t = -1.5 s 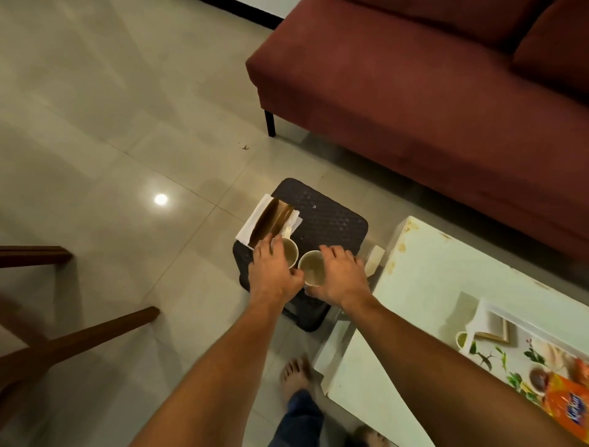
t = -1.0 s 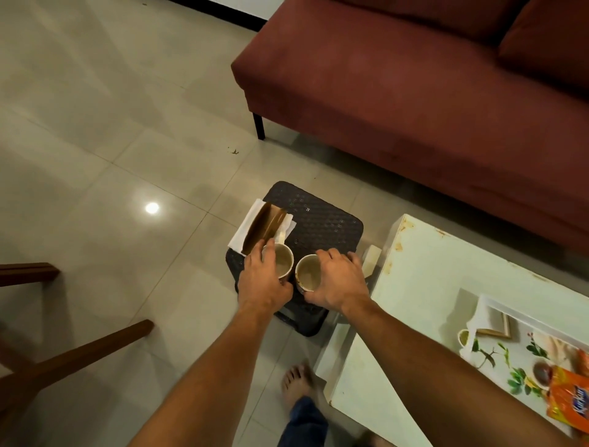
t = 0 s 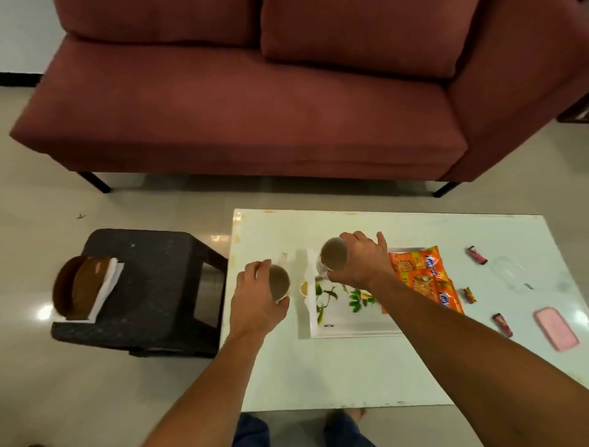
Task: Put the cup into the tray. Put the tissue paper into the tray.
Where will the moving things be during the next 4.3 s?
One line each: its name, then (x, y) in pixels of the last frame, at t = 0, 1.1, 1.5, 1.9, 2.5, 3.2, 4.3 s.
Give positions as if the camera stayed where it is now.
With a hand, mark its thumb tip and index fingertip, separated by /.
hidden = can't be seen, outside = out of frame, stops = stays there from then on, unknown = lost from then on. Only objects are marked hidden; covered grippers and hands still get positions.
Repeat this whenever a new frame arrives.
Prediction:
white mug: (278, 282) (384, 309) (392, 312) (396, 311) (395, 304) stops
mug with red pattern: (333, 255) (367, 258) (372, 259) stops
wooden napkin holder: (81, 288) (81, 288) (81, 288) (81, 288) (81, 288) (94, 270) (132, 261)
left hand: (291, 299)/(269, 262) (378, 329)/(386, 290) (380, 329)/(397, 294) (390, 331)/(398, 287) (302, 245)/(288, 221) (55, 283)/(50, 277) (94, 252)/(99, 256)
right hand: (324, 272)/(339, 238) (370, 270)/(377, 240) (381, 265)/(390, 228) (402, 280)/(406, 249) (349, 230)/(345, 216) (99, 286)/(102, 283) (111, 246)/(115, 261)

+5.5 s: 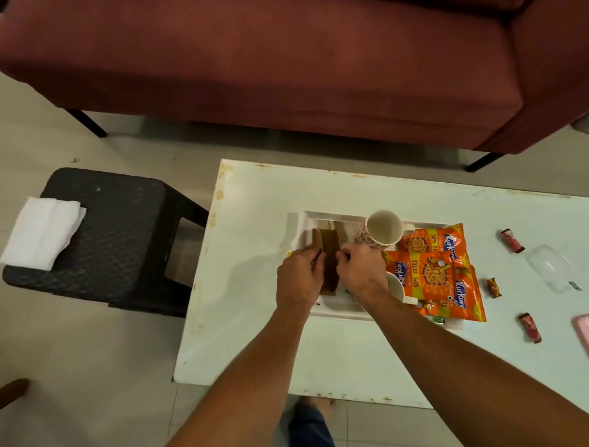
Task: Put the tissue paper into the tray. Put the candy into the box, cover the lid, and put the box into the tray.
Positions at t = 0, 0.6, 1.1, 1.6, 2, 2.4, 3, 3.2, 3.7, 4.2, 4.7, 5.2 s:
white tissue paper stack: (42, 232) (42, 232) (42, 232) (50, 226) (54, 226) (60, 209) (176, 181) (240, 190) (342, 233) (337, 241) (336, 244) (332, 264)
left hand: (322, 253)/(321, 257) (249, 209)/(248, 208) (5, 225)/outside (28, 230)/(20, 232) (27, 227)/(23, 227) (50, 217)/(41, 220) (128, 169)/(182, 168) (229, 187)/(232, 183) (331, 233)/(339, 244) (330, 242)/(333, 243) (331, 245)/(330, 246) (407, 216)/(407, 216)
right hand: (340, 253)/(339, 261) (298, 211)/(301, 217) (55, 238)/(59, 233) (47, 234)/(75, 230) (44, 236)/(70, 234) (58, 213)/(63, 216) (177, 156)/(176, 154) (250, 172)/(251, 161) (351, 236)/(345, 235) (339, 244)/(339, 248) (338, 247)/(343, 248) (425, 222)/(417, 226)

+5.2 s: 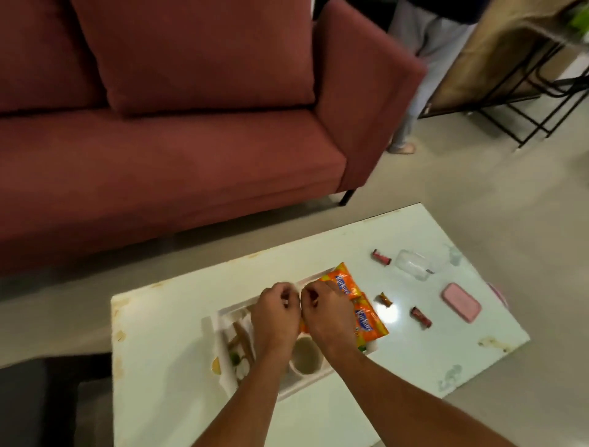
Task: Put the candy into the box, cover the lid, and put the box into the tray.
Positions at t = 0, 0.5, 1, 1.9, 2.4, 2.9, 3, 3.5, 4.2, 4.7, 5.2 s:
clear plastic box: (414, 265) (414, 265) (422, 257) (457, 261) (457, 261) (457, 261) (457, 261) (457, 261) (457, 261) (455, 265) (469, 261)
pink lid: (461, 302) (461, 302) (461, 302) (461, 302) (461, 302) (461, 302) (461, 302) (461, 302) (447, 297) (443, 307) (425, 271)
red wrapped candy: (381, 257) (381, 257) (381, 257) (381, 257) (381, 257) (381, 257) (381, 257) (385, 260) (420, 277) (419, 280) hidden
red wrapped candy: (421, 317) (421, 317) (421, 317) (421, 317) (408, 310) (444, 288) (443, 283) (424, 277) (424, 277) (424, 277) hidden
small gold wrapped candy: (384, 300) hidden hidden hidden (386, 295) (418, 288) (425, 286) (421, 284) (421, 284) (421, 284) hidden
left hand: (292, 289)/(293, 287) (405, 271)/(399, 266) (418, 275)/(412, 273) (397, 279)/(390, 276) (396, 292)/(386, 285) (433, 271)/(419, 262) (426, 270)/(413, 263) (382, 260)/(381, 246) (425, 280)/(416, 276) (405, 272)/(396, 268) (417, 254)/(420, 266)
right hand: (306, 289)/(303, 291) (420, 269)/(414, 267) (435, 271)/(429, 268) (441, 298)/(441, 294) (419, 312)/(424, 316) (447, 293)/(451, 294) (447, 287)/(451, 289) (439, 286)/(441, 283) (459, 296)/(462, 294) (446, 307)/(464, 295) (430, 268)/(446, 255)

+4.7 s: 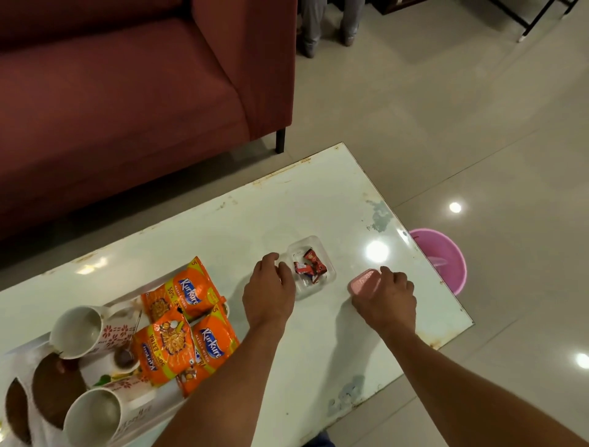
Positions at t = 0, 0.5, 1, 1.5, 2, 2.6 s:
clear plastic box: (306, 266) (301, 270) (290, 266) (289, 260) (292, 257) (264, 282)
pink lid: (365, 285) (312, 250) (294, 255) (292, 249) (293, 248) (262, 277)
left hand: (280, 262)/(275, 254) (281, 239)/(296, 252) (290, 250)/(288, 244) (289, 247)/(287, 244) (290, 246)/(284, 234) (260, 257)/(255, 252)
right hand: (352, 296)/(382, 275) (297, 261)/(335, 231) (288, 262)/(322, 250) (290, 259)/(321, 244) (292, 259)/(322, 238) (292, 273)/(292, 252)

